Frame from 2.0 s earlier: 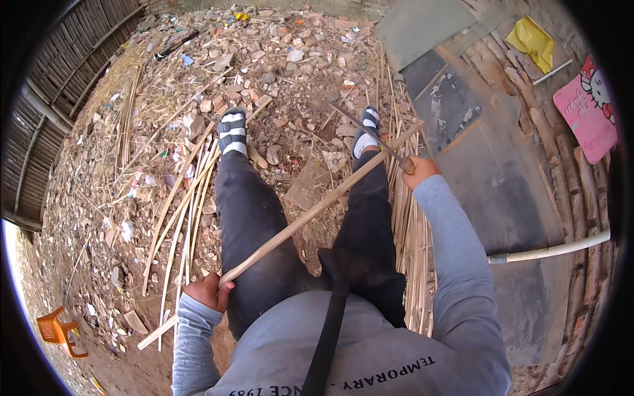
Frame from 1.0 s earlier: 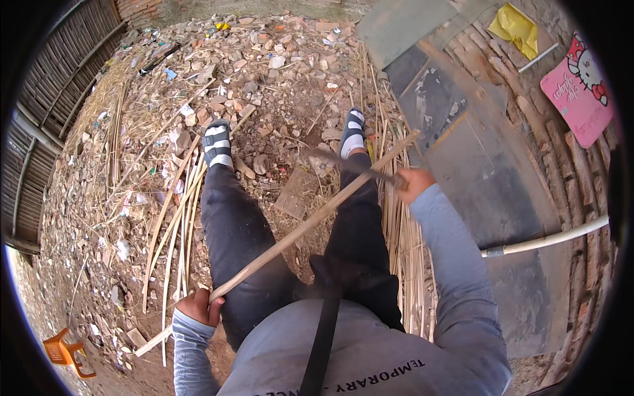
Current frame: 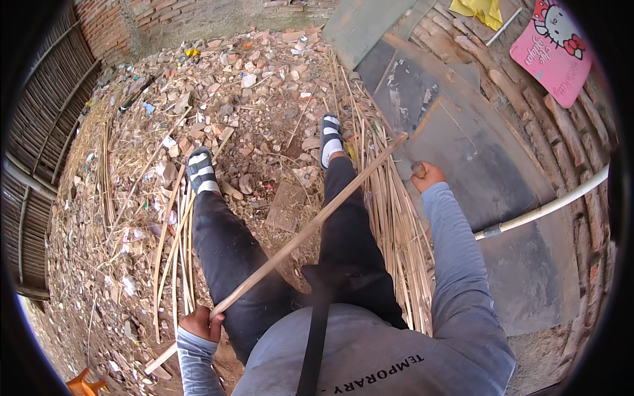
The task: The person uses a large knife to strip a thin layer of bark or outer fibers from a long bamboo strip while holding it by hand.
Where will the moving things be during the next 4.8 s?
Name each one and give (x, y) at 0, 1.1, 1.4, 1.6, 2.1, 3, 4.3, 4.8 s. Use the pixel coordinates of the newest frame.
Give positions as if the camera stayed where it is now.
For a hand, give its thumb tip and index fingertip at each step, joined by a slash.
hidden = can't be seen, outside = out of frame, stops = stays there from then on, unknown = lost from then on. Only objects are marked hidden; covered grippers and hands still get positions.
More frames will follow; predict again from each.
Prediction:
long bamboo strip: (283, 251) (300, 277) (310, 274) (314, 271) (314, 270) (314, 271) (327, 260) (330, 281)
large knife with wooden handle: (396, 145) (452, 192) (469, 191) (470, 190) (467, 186) (467, 185) (441, 177) (458, 194)
left hand: (222, 315)/(209, 320) (254, 304)/(246, 299) (260, 303)/(253, 292) (264, 302)/(250, 275) (262, 302)/(252, 277) (261, 301)/(250, 276) (232, 319)/(213, 305) (245, 324)/(182, 291)
right hand: (410, 177)/(413, 168) (421, 235)/(418, 215) (431, 230)/(427, 210) (433, 230)/(431, 209) (431, 229)/(428, 208) (431, 231)/(426, 209) (411, 228)/(405, 207) (423, 239)/(418, 219)

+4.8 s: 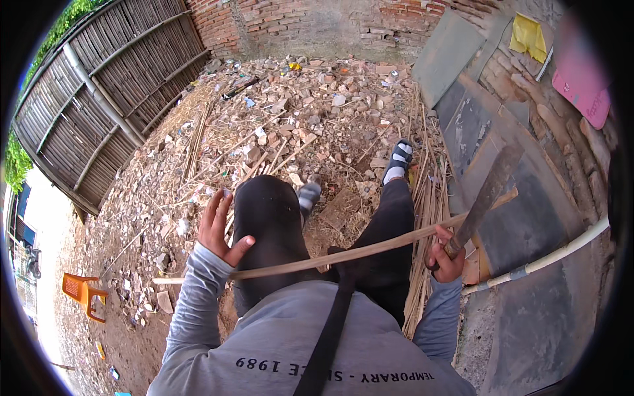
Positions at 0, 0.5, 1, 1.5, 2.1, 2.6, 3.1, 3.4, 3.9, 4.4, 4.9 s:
long bamboo strip: (342, 256) (336, 266) (336, 273) (330, 269) (313, 262) (305, 238) (307, 220) (309, 232) (317, 214) (308, 210) (312, 213)
large knife with wooden handle: (478, 210) (473, 211) (471, 202) (457, 184) (422, 144) (359, 141) (343, 131) (362, 137) (373, 112) (360, 148) (333, 165)
left hand: (256, 241)/(227, 197) (266, 228)/(263, 184) (275, 229)/(274, 197) (267, 228)/(266, 201) (271, 226)/(270, 199) (264, 226)/(262, 198) (264, 226)/(256, 189) (271, 225)/(268, 195) (265, 275)/(249, 263) (249, 264)/(241, 266) (252, 260)/(243, 261)
right hand: (436, 247)/(437, 228) (431, 249)/(432, 233) (432, 243)/(434, 227) (421, 232)/(426, 216) (388, 216)/(399, 197) (356, 202)/(364, 185) (355, 176)/(356, 162) (369, 180)/(372, 168) (369, 163)/(373, 153) (369, 174)/(376, 162) (362, 192)/(368, 184)

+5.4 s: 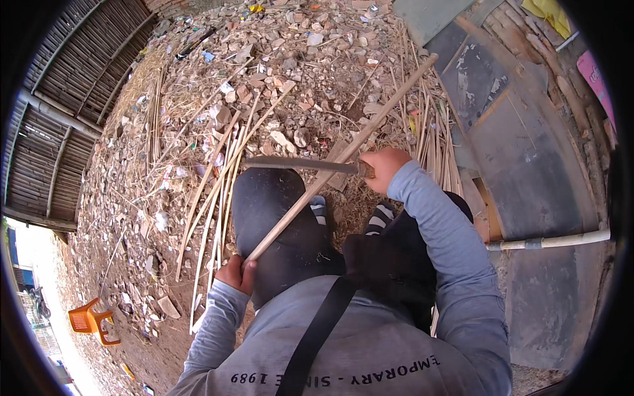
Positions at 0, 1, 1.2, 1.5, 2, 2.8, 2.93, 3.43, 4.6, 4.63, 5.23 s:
large knife with wooden handle: (309, 164) (315, 145) (341, 122) (323, 149) (352, 114) (355, 118) (351, 112) (354, 111) (335, 117) (329, 126) (329, 139)
left hand: (253, 262)/(243, 266) (255, 263)/(244, 267) (255, 259)/(244, 262) (256, 261)/(245, 262) (254, 259)/(245, 262) (248, 264)/(235, 272) (246, 263)/(233, 272) (242, 265)/(230, 271) (243, 266)/(237, 271) (243, 268)/(237, 272) (240, 267)/(228, 260)
right hand: (367, 176)/(369, 165) (371, 170)/(369, 158) (382, 155)/(384, 147) (380, 158)/(382, 147) (387, 148)/(388, 137) (387, 151)/(389, 145) (393, 148)/(395, 138) (392, 149)/(396, 138) (378, 157)/(377, 144) (377, 159)/(375, 145) (378, 164)/(380, 150)

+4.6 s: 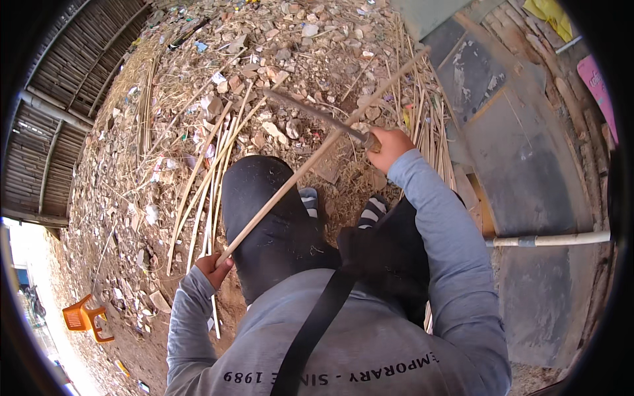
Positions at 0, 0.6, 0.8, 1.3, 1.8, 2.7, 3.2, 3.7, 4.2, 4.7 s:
long bamboo strip: (297, 175) (300, 184) (298, 181) (291, 183) (285, 184) (288, 187) stops
large knife with wooden handle: (323, 117) (322, 130) (315, 126) (315, 137) (320, 124) (331, 113) (311, 133) (343, 110) (339, 108) (327, 120)
left hand: (234, 262)/(228, 266) (231, 260)/(219, 253) (225, 257)/(217, 250) (232, 255)/(221, 261) (237, 246)/(223, 252) (237, 246)/(224, 251) (236, 250)/(222, 253) (234, 252)/(221, 256) stops
right hand: (371, 151)/(370, 137) (372, 156)/(374, 143) (367, 156)/(370, 142) (369, 159)/(373, 152) (363, 154)/(361, 147) (377, 149)/(377, 137) (367, 156)/(365, 141) (380, 146)/(379, 137) (378, 142)/(378, 132) (375, 150)/(376, 139)

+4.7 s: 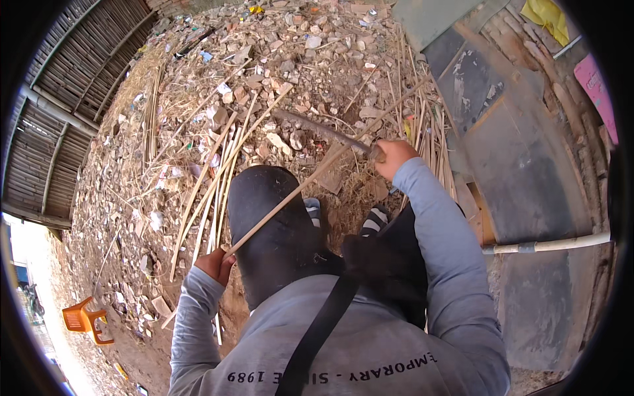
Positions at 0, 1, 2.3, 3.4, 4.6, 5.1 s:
large knife with wooden handle: (331, 133) (328, 144) (301, 151) (312, 137) (384, 91) (381, 84)
left hand: (234, 257)/(223, 261) (231, 258)/(225, 263) (232, 255)/(220, 264) (230, 252)/(224, 260) (238, 271)/(226, 274) (241, 273)/(234, 279)
right hand: (377, 162)/(378, 151) (371, 167)/(377, 152) (352, 174)/(351, 160) (357, 168)/(358, 157) (368, 129)/(364, 122) (365, 131)/(362, 118)

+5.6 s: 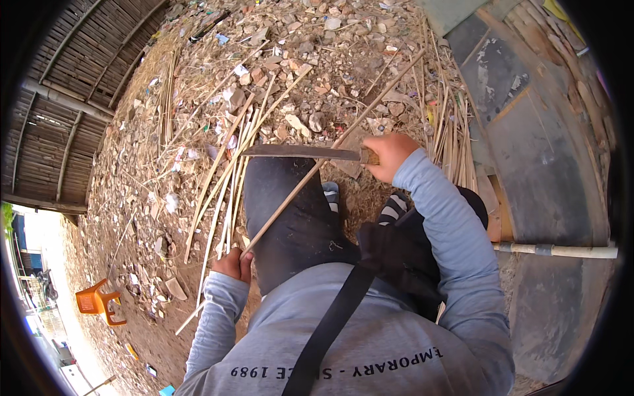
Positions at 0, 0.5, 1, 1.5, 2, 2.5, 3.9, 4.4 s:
large knife with wooden handle: (311, 152) (330, 114) (314, 136) (329, 116) (348, 103) (345, 110) (311, 143) (319, 121)
left hand: (250, 253)/(240, 261) (249, 252)/(239, 257) (248, 254)/(240, 260) (248, 250)/(236, 255) (248, 249)/(239, 254) (243, 248)/(235, 254) (249, 249)/(235, 252) (249, 239)/(241, 246)
right hand: (365, 164)/(369, 149) (374, 145)/(377, 136) (365, 159)/(364, 143) (381, 145)/(384, 139) (384, 133)/(385, 122) (384, 142)/(385, 130) (370, 156)/(372, 138) (369, 145)/(371, 125)

